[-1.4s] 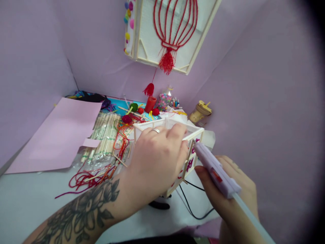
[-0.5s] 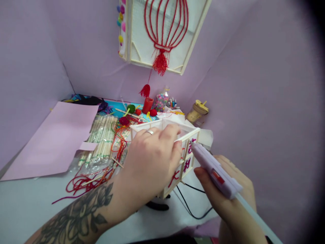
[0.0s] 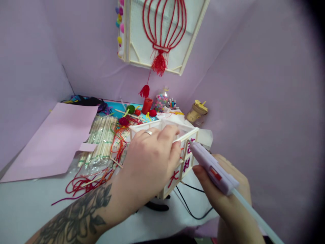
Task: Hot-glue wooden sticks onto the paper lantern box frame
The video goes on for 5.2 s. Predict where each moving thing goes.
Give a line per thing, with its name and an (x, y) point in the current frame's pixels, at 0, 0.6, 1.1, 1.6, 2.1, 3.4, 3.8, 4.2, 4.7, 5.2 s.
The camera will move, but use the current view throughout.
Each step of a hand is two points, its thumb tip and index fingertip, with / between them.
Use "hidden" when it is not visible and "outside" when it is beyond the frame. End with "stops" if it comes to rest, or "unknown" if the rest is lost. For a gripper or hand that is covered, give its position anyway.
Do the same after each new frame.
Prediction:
paper lantern box with Chinese characters: (172, 155) (172, 156) (171, 156) (171, 156) (177, 159) (175, 160) stops
lavender hot glue gun: (213, 168) (213, 167) (213, 166) (216, 163) (216, 168) (208, 164) stops
left hand: (175, 141)/(178, 135) (174, 140)/(177, 133) (175, 141)/(177, 134) (166, 135)/(170, 129) (163, 130)/(165, 125) (174, 145)/(177, 125) (172, 144)/(175, 126) (171, 144)/(175, 130) (171, 144)/(175, 128) (172, 144)/(176, 128)
right hand: (197, 164)/(203, 171) (197, 163)/(203, 171) (197, 163)/(205, 172) (199, 164)/(200, 164) (198, 171)/(193, 166) (192, 166)/(189, 158) (193, 166)/(189, 156) (193, 167)/(190, 157) (193, 167)/(189, 157) (192, 166)/(188, 154)

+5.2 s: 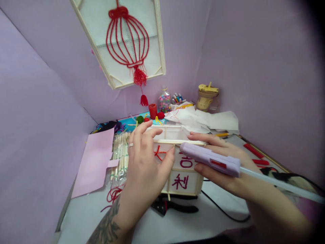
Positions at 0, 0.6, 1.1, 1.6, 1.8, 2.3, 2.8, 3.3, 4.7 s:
lavender hot glue gun: (210, 159) (209, 159) (209, 159) (214, 165) (216, 172) (204, 166) (207, 166) stops
right hand: (193, 164)/(186, 153) (192, 164)/(185, 153) (192, 164)/(187, 155) (196, 167)/(200, 169) (201, 168)/(202, 162) (196, 166)/(198, 164) (194, 164)/(200, 164) (195, 166)/(199, 163) (192, 165)/(197, 163)

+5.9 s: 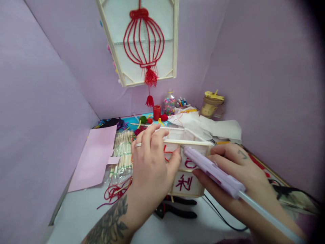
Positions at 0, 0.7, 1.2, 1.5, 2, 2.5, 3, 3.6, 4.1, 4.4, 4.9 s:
lavender hot glue gun: (213, 171) (212, 169) (215, 172) (211, 170) (215, 171) (214, 170) (219, 172) (216, 171) (227, 172) (217, 168) (264, 184)
right hand: (199, 169)/(204, 170) (198, 167)/(205, 170) (200, 167)/(205, 172) (197, 169)/(204, 172) (199, 169)/(204, 170) (199, 167)/(203, 169) (201, 168)/(203, 168) (199, 169)/(202, 170) (203, 168)/(205, 167) (199, 166)/(201, 163) (221, 176)/(217, 162)

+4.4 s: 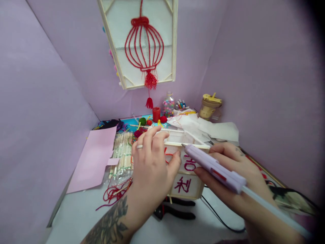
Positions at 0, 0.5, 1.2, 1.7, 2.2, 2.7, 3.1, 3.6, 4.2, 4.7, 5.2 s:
paper lantern box with Chinese characters: (175, 165) (173, 165) (174, 173) (170, 178) (170, 175) (170, 177) (170, 176) (172, 174) (171, 173) (173, 169) (173, 169)
lavender hot glue gun: (214, 168) (253, 177) (210, 166) (211, 174) (214, 189) stops
right hand: (198, 166)/(199, 164) (219, 177)/(215, 163) (216, 178)/(211, 162) (196, 179)/(193, 174) (188, 178)/(184, 171) (199, 181)/(196, 177) (187, 179)/(184, 171) (210, 188)/(219, 186) (280, 179)/(275, 167) (244, 235)/(232, 228) (243, 232)/(221, 201)

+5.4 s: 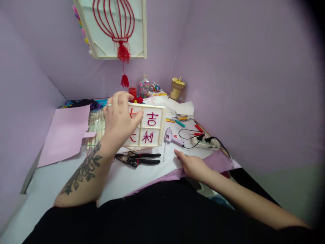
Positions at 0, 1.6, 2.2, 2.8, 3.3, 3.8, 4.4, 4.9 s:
left hand: (140, 112)/(134, 99) (140, 112)/(134, 100) (138, 112)/(132, 99) (139, 112)/(132, 99) (126, 106)/(119, 97) (138, 140)/(135, 141) (135, 136)/(133, 142) (135, 138)/(133, 142)
right hand: (185, 164)/(175, 152) (192, 180)/(195, 183) (151, 110)/(146, 107) (147, 107)/(143, 106) (146, 102)/(143, 104) (156, 101)/(153, 102) (157, 108)/(155, 108) (152, 109)/(152, 110)

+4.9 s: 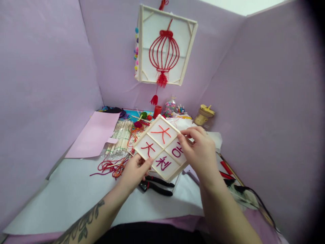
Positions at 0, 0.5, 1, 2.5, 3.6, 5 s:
paper lantern box with Chinese characters: (163, 148) (163, 150) (162, 148) (174, 134) (174, 140) (174, 136)
lavender hot glue gun: (191, 172) (191, 172) (191, 172) (191, 172) (192, 169) (209, 143)
left hand: (154, 158)/(150, 161) (151, 157)/(149, 163) (153, 160)/(150, 161) (161, 123)/(158, 130) (177, 124)/(177, 125) (173, 120)/(175, 122)
right hand: (181, 134)/(180, 135) (181, 136)/(180, 136) (181, 138)/(179, 135) (201, 131)/(192, 130) (191, 174)/(190, 170) (198, 152)/(195, 143)

